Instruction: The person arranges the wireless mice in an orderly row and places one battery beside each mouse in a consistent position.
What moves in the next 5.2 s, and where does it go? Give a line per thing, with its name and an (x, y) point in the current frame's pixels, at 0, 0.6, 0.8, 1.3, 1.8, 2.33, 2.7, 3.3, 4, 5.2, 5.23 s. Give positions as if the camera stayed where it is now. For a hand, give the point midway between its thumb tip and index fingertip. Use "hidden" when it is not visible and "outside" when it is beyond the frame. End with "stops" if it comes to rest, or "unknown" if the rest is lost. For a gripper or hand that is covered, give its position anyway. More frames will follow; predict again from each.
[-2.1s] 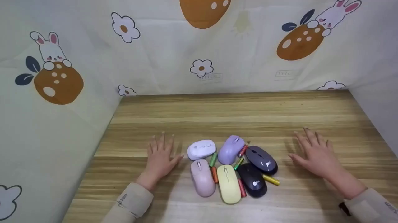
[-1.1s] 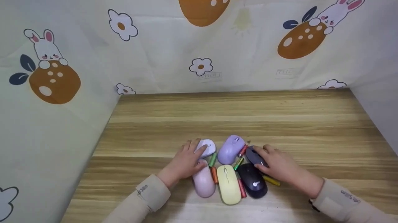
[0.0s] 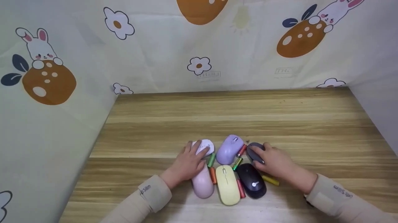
dark gray wireless mouse: (261, 156) (274, 129) (276, 123) (277, 117) stops
black wireless mouse: (252, 181) (252, 181) (252, 181) (252, 181) (252, 181) (252, 181) (252, 181) (251, 180) (252, 179) (293, 163) (293, 163)
right hand: (250, 155) (268, 127) (270, 121) (270, 114) (271, 109) (261, 166) (259, 174) (239, 180) (238, 177) (283, 157) (283, 157)

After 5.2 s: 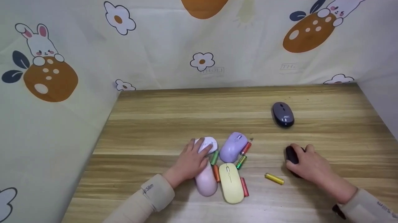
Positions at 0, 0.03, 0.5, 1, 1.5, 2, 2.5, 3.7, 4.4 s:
purple wireless mouse: (234, 147) (234, 147) (234, 147) (234, 147) (234, 147) (233, 147) (231, 144) (229, 119) (228, 119)
right hand: (288, 155) (288, 155) (286, 155) (285, 149) (242, 141) (222, 145) (220, 145) (222, 121) (221, 117)

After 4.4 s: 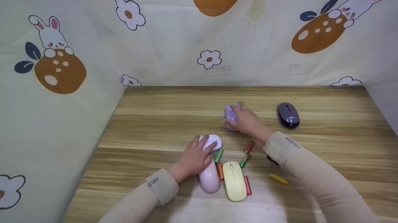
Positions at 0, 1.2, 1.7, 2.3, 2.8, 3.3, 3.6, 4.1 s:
yellow wireless mouse: (234, 181) (234, 181) (234, 175) (238, 165) (239, 160) stops
right hand: (226, 116) (227, 194) (226, 186) (229, 175) (231, 170) (243, 148) (276, 149) (288, 161)

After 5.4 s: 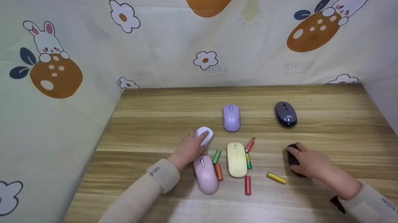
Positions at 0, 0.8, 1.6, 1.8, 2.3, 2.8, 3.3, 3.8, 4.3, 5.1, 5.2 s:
white wireless mouse: (201, 138) (185, 122) (183, 118) stops
pink wireless mouse: (206, 175) (206, 175) (206, 175) (206, 175) (206, 175) (206, 175) (206, 175) (207, 175) (206, 174) (193, 167) (189, 164)
left hand: (204, 141) (187, 121) (186, 117) (186, 117) (186, 117) (188, 115) (197, 136) (213, 170) (213, 176) (198, 169) (194, 167)

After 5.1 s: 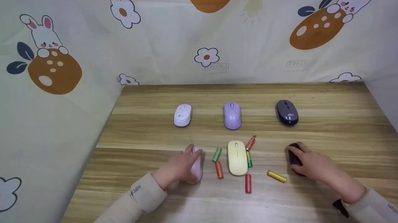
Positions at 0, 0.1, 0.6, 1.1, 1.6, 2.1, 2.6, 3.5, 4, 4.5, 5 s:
pink wireless mouse: (193, 165) (189, 162) (179, 155) stops
yellow battery: (277, 177) (277, 177) (277, 177) (277, 177) (277, 177) (277, 177) (277, 177) (275, 176) (273, 177) (286, 150) (305, 119)
left hand: (198, 167) (194, 164) (182, 158) (180, 157) (180, 157) (180, 157) (180, 155) (182, 151) stops
right hand: (287, 159) (287, 159) (287, 159) (287, 159) (287, 159) (287, 159) (288, 154) (267, 176) (266, 177) (280, 151) (302, 120)

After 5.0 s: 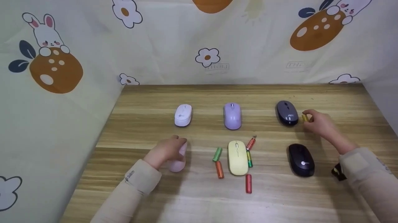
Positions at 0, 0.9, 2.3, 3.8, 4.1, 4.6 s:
red battery: (251, 144) (251, 144) (251, 144) (250, 145) (250, 144) (250, 131)
right hand: (301, 120) (297, 115) (264, 150) (248, 149) (250, 149) (249, 138)

